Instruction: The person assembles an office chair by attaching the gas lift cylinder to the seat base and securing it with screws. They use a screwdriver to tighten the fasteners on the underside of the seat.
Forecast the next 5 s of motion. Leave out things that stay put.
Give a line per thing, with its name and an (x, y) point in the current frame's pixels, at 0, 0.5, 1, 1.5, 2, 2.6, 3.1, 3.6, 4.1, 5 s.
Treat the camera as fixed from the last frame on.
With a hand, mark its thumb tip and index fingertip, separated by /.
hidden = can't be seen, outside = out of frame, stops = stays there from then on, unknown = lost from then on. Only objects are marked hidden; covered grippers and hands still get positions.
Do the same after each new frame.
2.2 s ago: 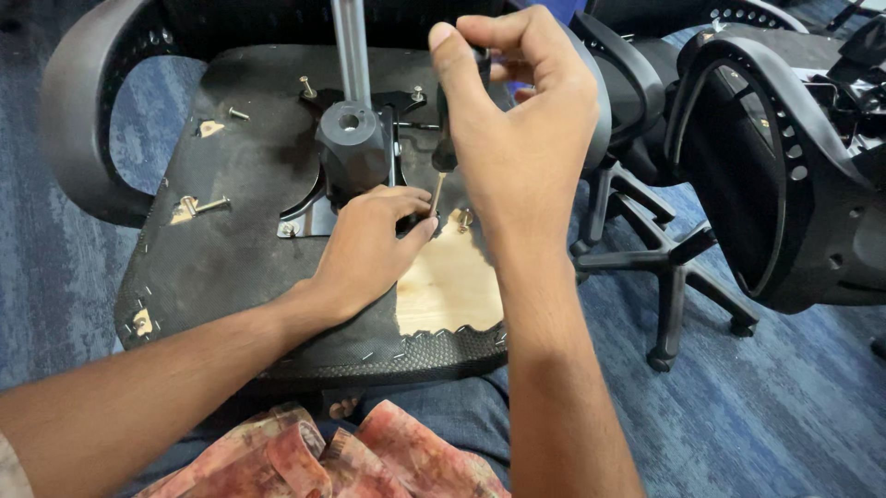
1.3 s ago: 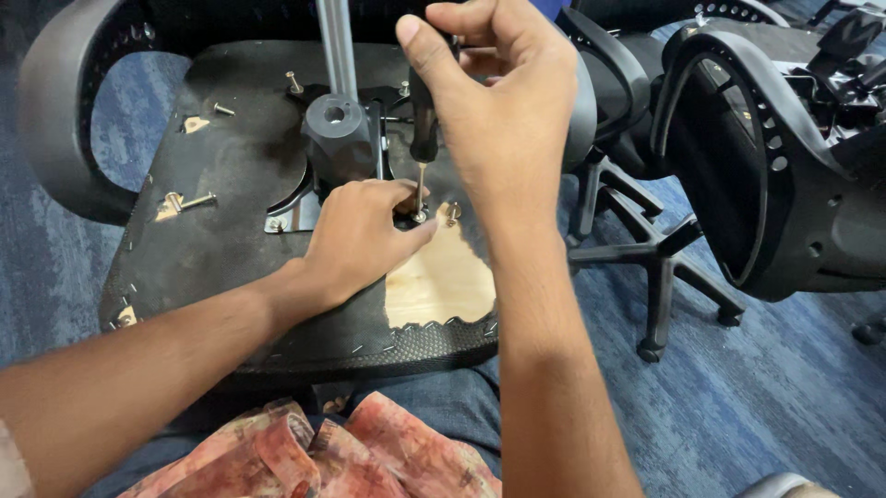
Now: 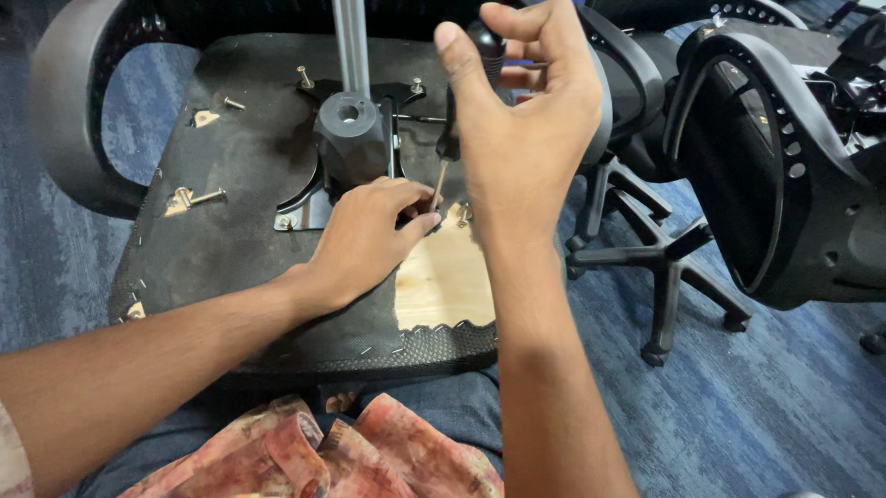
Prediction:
right hand: (448, 39)/(486, 33) (440, 45)/(478, 39) (445, 34)/(450, 15) (431, 29)/(456, 28) (431, 34)/(454, 40) (457, 34)/(461, 30) (459, 34)/(470, 29) (447, 32)/(464, 21) (444, 28)/(450, 23) (445, 45)/(463, 31)

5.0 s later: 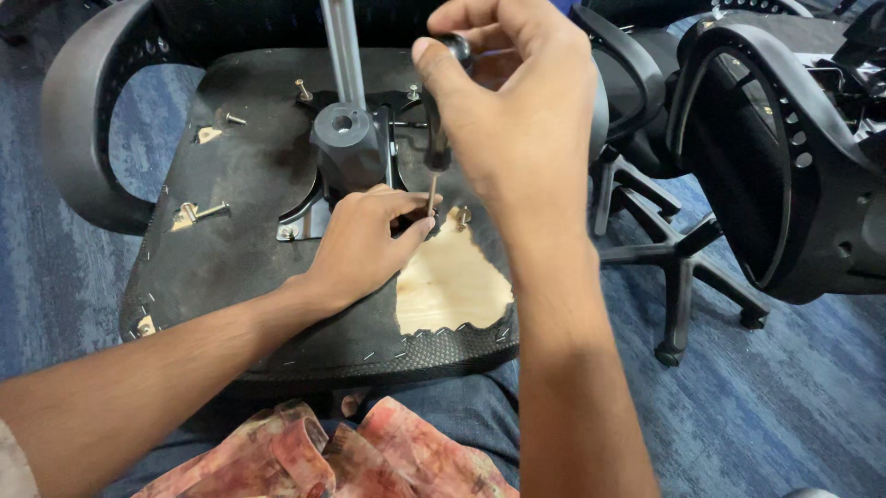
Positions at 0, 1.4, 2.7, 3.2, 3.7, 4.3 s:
right hand: (427, 45)/(444, 32) (442, 56)/(440, 24) (413, 37)/(434, 30) (415, 26)/(453, 29) (423, 34)/(457, 39) (427, 40)/(454, 24)

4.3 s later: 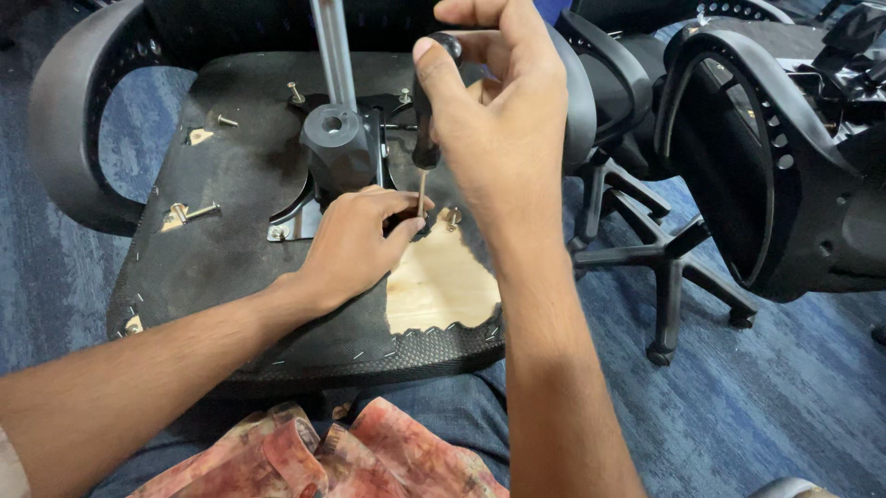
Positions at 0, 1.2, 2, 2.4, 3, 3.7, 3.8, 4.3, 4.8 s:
right hand: (418, 44)/(444, 29) (413, 40)/(432, 35) (420, 48)/(440, 42) (425, 30)/(444, 33) (426, 33)/(440, 36) (414, 23)/(423, 35) (414, 23)/(429, 38) (418, 45)/(434, 30) (398, 51)/(421, 33)

